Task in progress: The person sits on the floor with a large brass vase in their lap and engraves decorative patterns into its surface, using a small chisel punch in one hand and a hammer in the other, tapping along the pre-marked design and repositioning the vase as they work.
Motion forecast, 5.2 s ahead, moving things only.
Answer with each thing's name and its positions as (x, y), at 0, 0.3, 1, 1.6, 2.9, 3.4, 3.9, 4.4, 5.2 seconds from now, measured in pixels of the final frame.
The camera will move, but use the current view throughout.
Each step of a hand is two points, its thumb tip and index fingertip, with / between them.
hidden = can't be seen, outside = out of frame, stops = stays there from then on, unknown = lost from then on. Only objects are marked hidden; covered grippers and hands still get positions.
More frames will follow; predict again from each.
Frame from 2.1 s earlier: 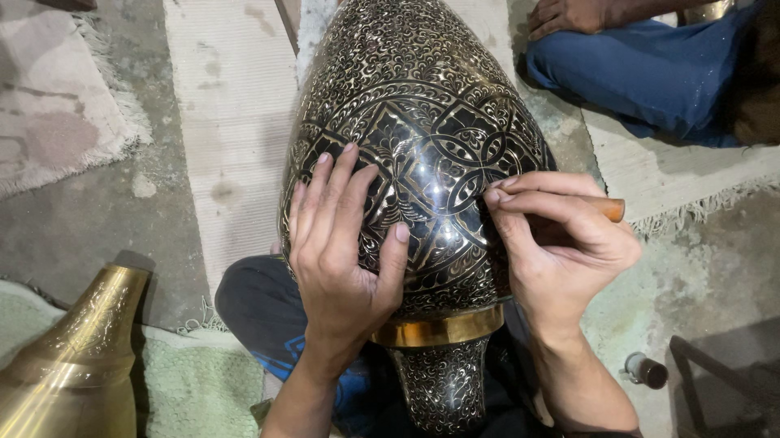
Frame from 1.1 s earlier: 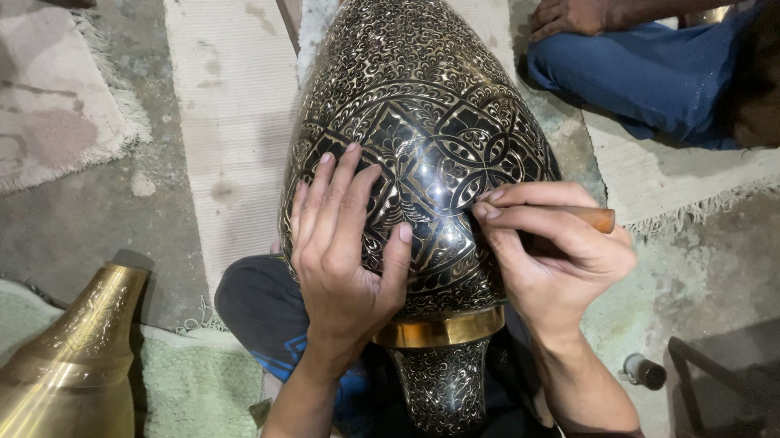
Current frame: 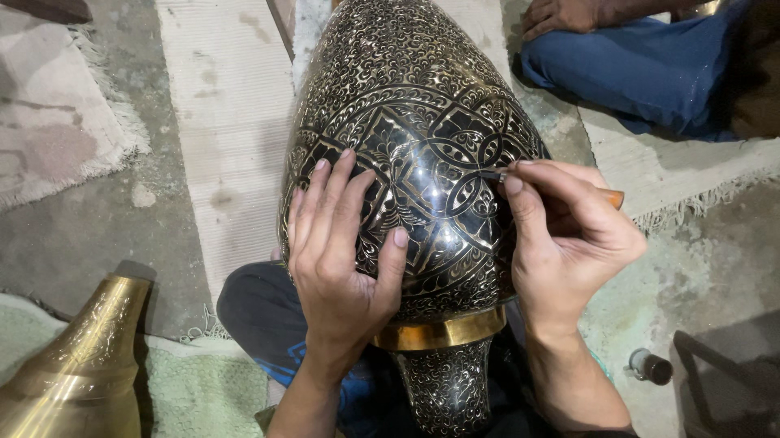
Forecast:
wooden-handled engraving chisel: (552, 187) (548, 189) (538, 195) (536, 194) (534, 194) (532, 200) (531, 200) (530, 204) (599, 187)
right hand: (511, 178)/(521, 171) (505, 180)/(511, 176) (495, 187)/(500, 183) (491, 185)/(496, 181) (492, 197)/(495, 191) (487, 197)/(491, 197) (487, 201)/(490, 202) (487, 208)/(491, 206) (592, 192)/(612, 173)

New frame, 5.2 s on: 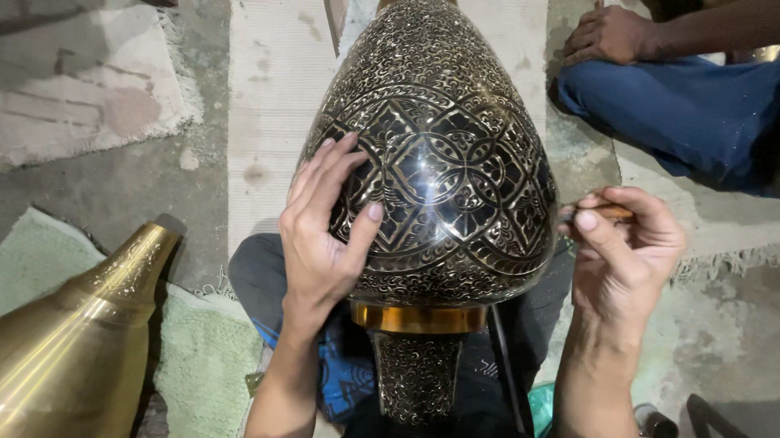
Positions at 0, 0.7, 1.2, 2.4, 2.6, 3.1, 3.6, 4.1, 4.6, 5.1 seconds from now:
wooden-handled engraving chisel: (595, 213) (598, 212) (582, 182) (532, 143) (493, 125) (489, 132) (492, 132) (493, 135) (496, 138) (497, 140)
left hand: (379, 202)/(360, 155) (251, 158)/(265, 140) (296, 124)/(344, 126) (367, 225)/(350, 175) (387, 217)/(376, 171) stops
right hand: (587, 217)/(610, 201) (602, 213)/(612, 203) (598, 135)/(585, 146) (486, 166)/(495, 149) (450, 157)/(452, 135) (456, 161)/(453, 153) (462, 159)/(456, 158) (464, 166)/(461, 166) (462, 166)/(463, 168) (464, 168)/(466, 171)

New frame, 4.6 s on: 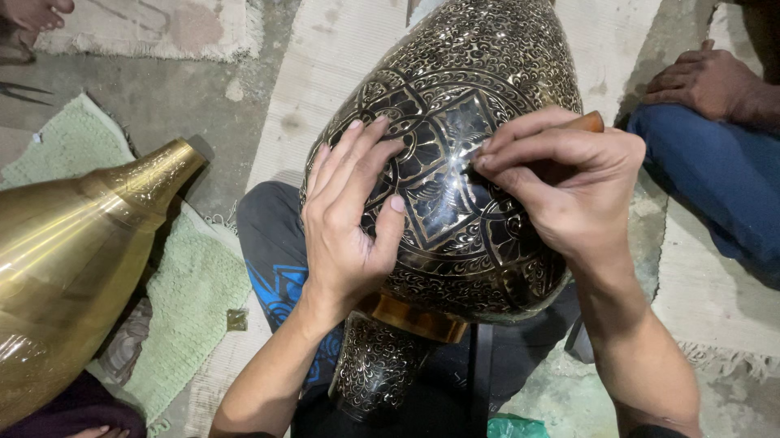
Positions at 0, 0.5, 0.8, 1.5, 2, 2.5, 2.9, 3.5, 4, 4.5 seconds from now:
wooden-handled engraving chisel: (536, 144) (537, 147) (541, 151) (541, 159) (541, 166) (544, 167) (545, 166) (546, 164) (572, 150) (581, 166)
right hand: (491, 164)/(491, 166) (493, 167)/(493, 170) (496, 176)/(496, 179) (495, 179)/(495, 178) (496, 189)/(498, 190) (507, 192)/(502, 193) (509, 192)/(502, 195) (519, 201)/(511, 201) (523, 168)/(533, 158) (537, 154)/(552, 142)

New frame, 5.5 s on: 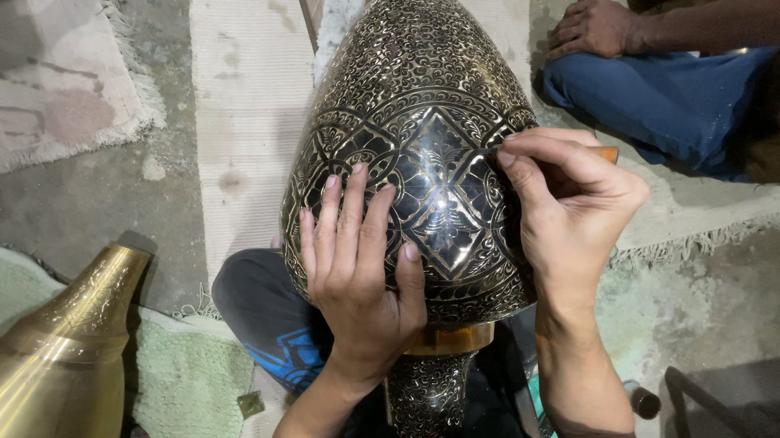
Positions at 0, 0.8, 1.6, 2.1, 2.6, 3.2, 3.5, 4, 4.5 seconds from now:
wooden-handled engraving chisel: (550, 153) (543, 156) (539, 159) (537, 160) (535, 163) (530, 169) stops
right hand: (507, 155)/(511, 141) (502, 161)/(502, 150) (502, 164)/(500, 157) (500, 168)/(499, 154) (498, 171)/(497, 160) (491, 174)/(491, 170) (492, 179)/(489, 169) (492, 178)/(490, 174) (496, 179)/(496, 175)

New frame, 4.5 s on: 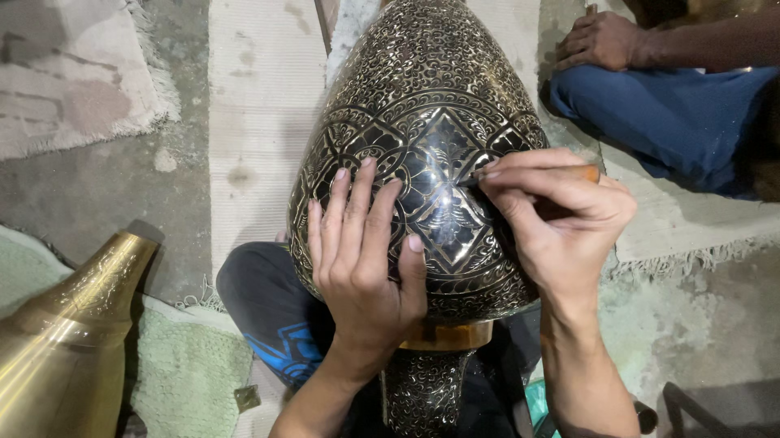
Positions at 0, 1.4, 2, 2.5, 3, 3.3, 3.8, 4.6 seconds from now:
black engraved brass vase: (423, 195) (423, 210) (420, 213) (424, 212) stops
wooden-handled engraving chisel: (531, 178) (500, 190) (469, 171) (462, 164) (464, 170) (467, 173) (475, 181) (485, 195)
left hand: (413, 233)/(392, 181) (393, 251)/(395, 177) (391, 249)/(386, 175) (391, 245)/(384, 169) stops
right hand: (500, 181)/(500, 177) (457, 212)/(456, 198) (431, 202)/(420, 192) (430, 195)/(416, 190) (430, 198)/(418, 196) (438, 201)/(422, 200) (447, 209)/(429, 207) (457, 218)/(439, 218)

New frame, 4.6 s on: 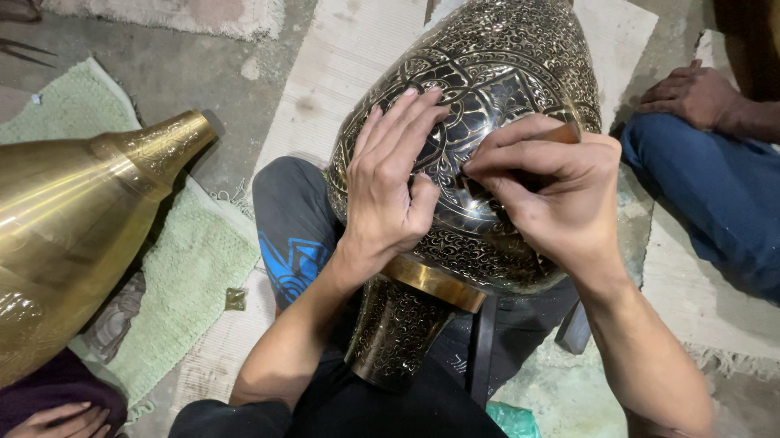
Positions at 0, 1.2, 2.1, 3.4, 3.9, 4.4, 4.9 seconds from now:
wooden-handled engraving chisel: (522, 152) (527, 173) (536, 192) (560, 238) (561, 238) (558, 241) (556, 243)
left hand: (419, 177)/(439, 106) (420, 178)/(439, 107) (423, 180)/(440, 109) (435, 175)/(441, 121) stops
right hand: (488, 170)/(473, 157) (496, 195)/(483, 185) (501, 210)/(490, 202) (515, 208)/(527, 212) (516, 209)/(525, 212) (509, 211)/(519, 218) (510, 210)/(519, 219)

